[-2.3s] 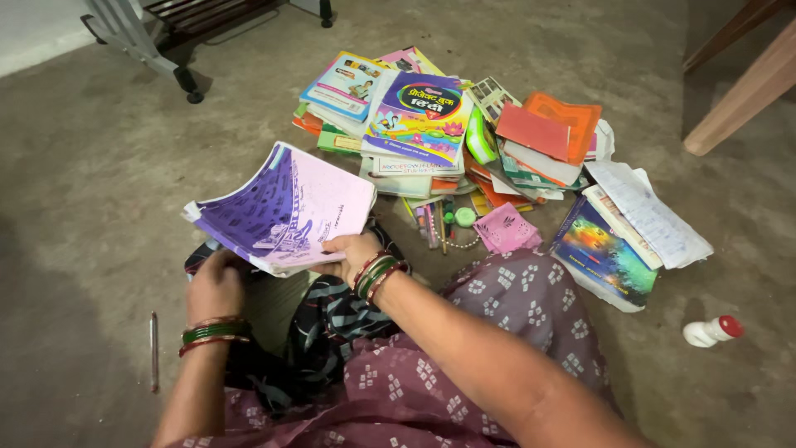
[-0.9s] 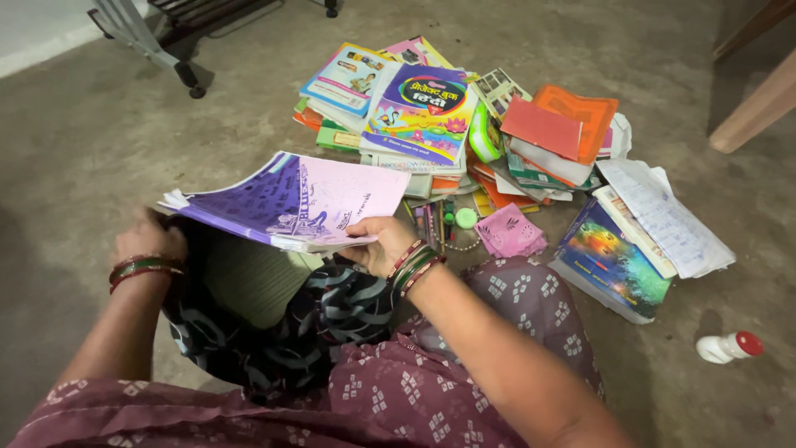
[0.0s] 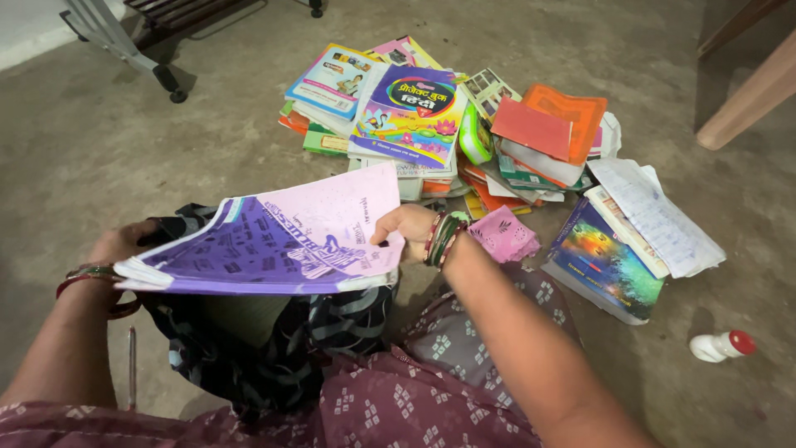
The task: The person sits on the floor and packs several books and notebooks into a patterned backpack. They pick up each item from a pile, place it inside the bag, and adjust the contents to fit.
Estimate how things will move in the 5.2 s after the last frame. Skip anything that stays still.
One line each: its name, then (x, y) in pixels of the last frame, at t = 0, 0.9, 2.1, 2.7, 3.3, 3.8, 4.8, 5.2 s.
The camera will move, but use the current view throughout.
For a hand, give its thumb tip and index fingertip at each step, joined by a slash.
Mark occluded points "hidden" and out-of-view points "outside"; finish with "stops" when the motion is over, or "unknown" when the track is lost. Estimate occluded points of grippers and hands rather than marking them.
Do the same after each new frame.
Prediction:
purple and pink notebooks: (280, 236) (299, 237) (274, 278) (269, 279) (291, 255) (281, 254) (278, 231) (272, 245)
black patterned backpack: (274, 326) (278, 320) (285, 322) (283, 330) (261, 320) (263, 314) (260, 306) (261, 299)
left hand: (163, 244)/(160, 231) (195, 253)/(214, 228) (208, 239)/(212, 230) (213, 223)/(206, 211) (179, 224)/(201, 191) (188, 234)/(224, 193) (217, 259)/(242, 234) (200, 266)/(233, 241)
right hand: (377, 238)/(360, 226) (364, 247)/(355, 239) (318, 291)/(301, 279) (314, 294)/(297, 279) (311, 290)/(300, 276) (290, 285)/(282, 270) (294, 301)/(304, 268) (327, 260)/(333, 248)

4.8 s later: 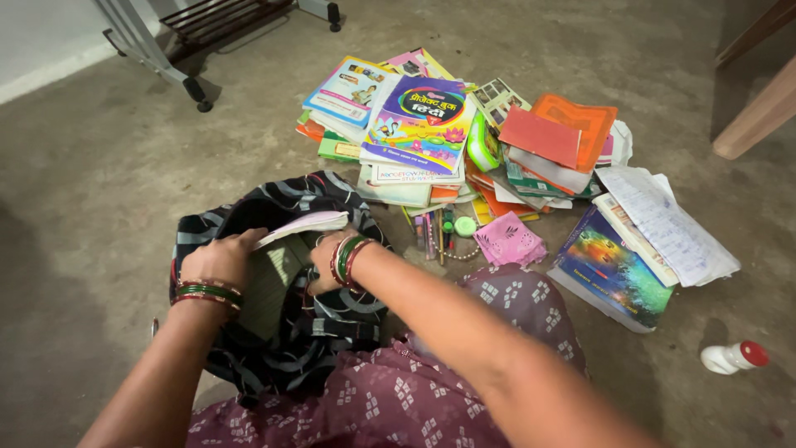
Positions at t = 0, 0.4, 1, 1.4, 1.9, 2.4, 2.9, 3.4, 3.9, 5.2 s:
purple and pink notebooks: (298, 228) (292, 242) (297, 241) (297, 243) (297, 245) (299, 241) (304, 242) (295, 242) (295, 234) (297, 263)
black patterned backpack: (280, 299) (281, 292) (293, 291) (286, 295) (286, 292) (287, 289) (295, 287) (293, 287) (284, 287) (276, 297)
left hand: (242, 252)/(265, 230) (226, 259)/(256, 236) (266, 281)/(294, 248) (270, 287)/(300, 249) (268, 294)/(300, 251) (261, 290)/(295, 249) (299, 302)/(319, 261) (271, 290)/(292, 256) (258, 287)/(274, 248) (253, 320)/(251, 290)
right hand: (311, 295)/(322, 264) (344, 257)/(350, 246) (350, 235)/(358, 232) (354, 240)/(354, 219) (352, 215)/(354, 196) (335, 210)/(328, 192) (341, 220)/(338, 210) (342, 240)/(313, 229) (353, 249)/(358, 246) (363, 263)/(365, 254)

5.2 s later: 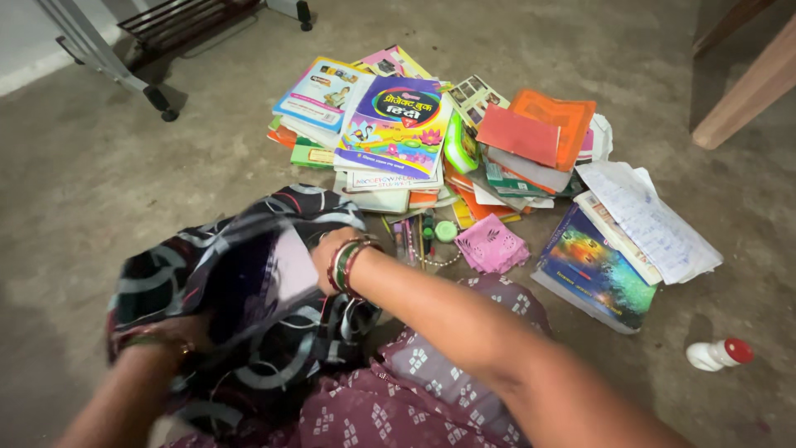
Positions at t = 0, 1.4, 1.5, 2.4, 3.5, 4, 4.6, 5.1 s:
purple and pink notebooks: (264, 280) (261, 267) (260, 270) (260, 291) (242, 298) (248, 302) (246, 301) (263, 292)
black patterned backpack: (243, 317) (237, 303) (236, 305) (233, 337) (231, 335) (241, 335) (233, 325) (254, 320)
left hand: (222, 341)/(220, 309) (321, 298)/(293, 242) (319, 308)/(291, 254) (243, 288)/(243, 276) (260, 339)/(208, 338) (238, 338)/(230, 321) (199, 283)/(220, 250) (226, 284)/(249, 260)
right hand: (330, 279)/(333, 269) (329, 274)/(304, 232) (322, 266)/(301, 223) (324, 297)/(295, 267) (301, 301)/(258, 274) (300, 307)/(252, 271) (298, 307)/(258, 274) (331, 288)/(297, 265)

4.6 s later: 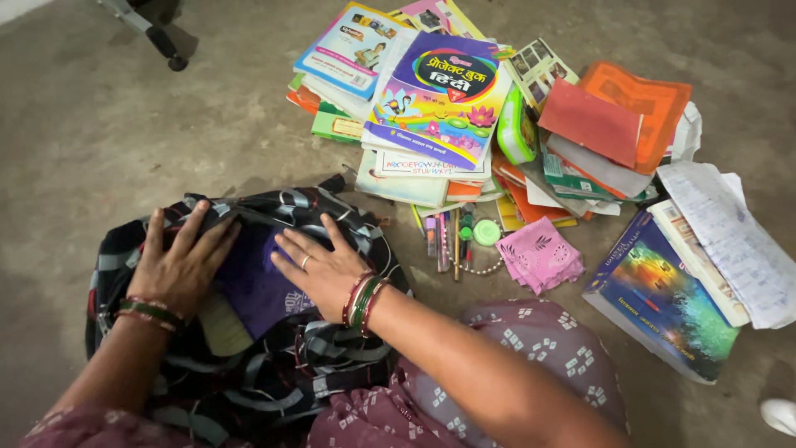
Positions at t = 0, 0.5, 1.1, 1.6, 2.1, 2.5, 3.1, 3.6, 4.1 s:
purple and pink notebooks: (264, 284) (283, 269) (266, 285) (267, 281) (275, 289) (281, 295) (293, 272) (284, 272) (270, 281)
black patterned backpack: (249, 311) (272, 300) (254, 313) (260, 315) (263, 317) (258, 323) (261, 315) (262, 304) (258, 314)
left hand: (211, 260)/(234, 222) (242, 256)/(268, 230) (259, 325)/(240, 309) (260, 322)/(248, 301) (272, 329)/(259, 299) (261, 316)/(264, 295) (272, 300)/(271, 265) (259, 290)/(243, 270) (226, 328)/(201, 274)
right hand: (322, 295)/(277, 255) (358, 271)/(321, 241) (309, 330)/(307, 294) (343, 317)/(305, 315) (341, 311)/(316, 310) (312, 280)/(314, 282) (350, 293)/(323, 234) (331, 294)/(300, 241) (324, 292)/(294, 247)

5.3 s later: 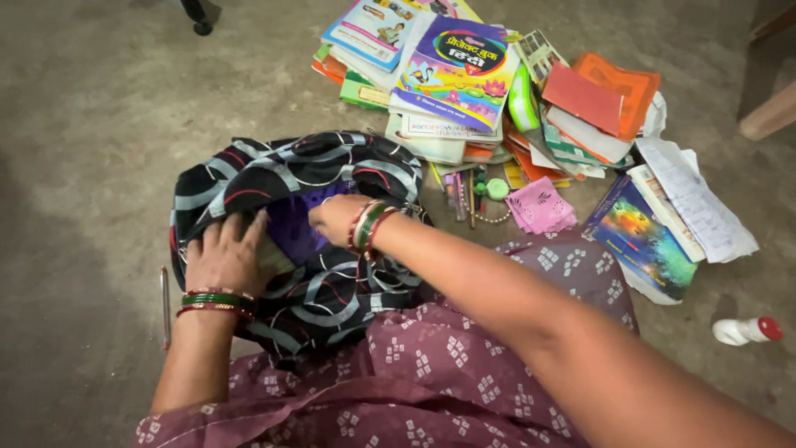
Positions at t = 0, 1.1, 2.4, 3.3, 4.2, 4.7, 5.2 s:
purple and pink notebooks: (298, 224) (295, 208) (342, 193) stops
black patterned backpack: (298, 249) (301, 248) (320, 231) (314, 238) (317, 233) (310, 247) (308, 253)
left hand: (274, 274)/(262, 210) (275, 268)/(263, 221) (221, 221)/(214, 180) (309, 280)/(286, 223) (296, 231)/(273, 157) (257, 256)/(260, 189) (281, 226)/(271, 185)
right hand: (322, 230)/(317, 227) (303, 257)/(308, 239) (381, 140)/(375, 141) (364, 265)/(360, 214) (361, 211)/(334, 149) (362, 232)/(334, 172) (366, 233)/(333, 204)

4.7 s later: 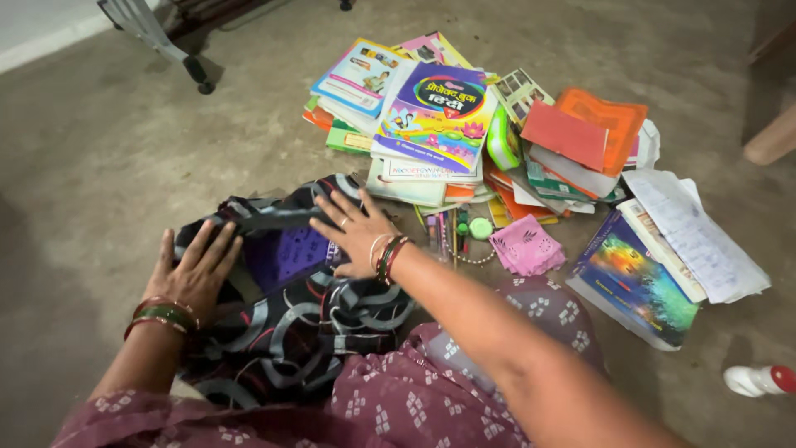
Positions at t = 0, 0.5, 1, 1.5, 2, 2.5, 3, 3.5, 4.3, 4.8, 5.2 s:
purple and pink notebooks: (284, 253) (284, 253) (284, 253) (284, 253) (284, 253) (284, 253) (297, 249) (295, 279) (306, 272) (299, 288) (299, 288)
left hand: (235, 301)/(239, 238) (259, 272)/(252, 232) (309, 276)/(310, 240) (254, 286)/(240, 236) (200, 264)/(199, 246) (273, 272)/(299, 248) (261, 245)/(272, 219) (258, 289)/(263, 277) (274, 297)/(282, 268) (252, 339)/(242, 285) (250, 330)/(248, 276)
right hand: (339, 276)/(311, 219) (346, 276)/(314, 248) (327, 283)/(319, 240) (324, 295)/(326, 238) (336, 268)/(294, 244) (346, 252)/(319, 222) (354, 267)/(326, 246) (362, 285)/(344, 281) (333, 301)/(325, 295) (355, 302)/(326, 294) (356, 285)/(331, 276)

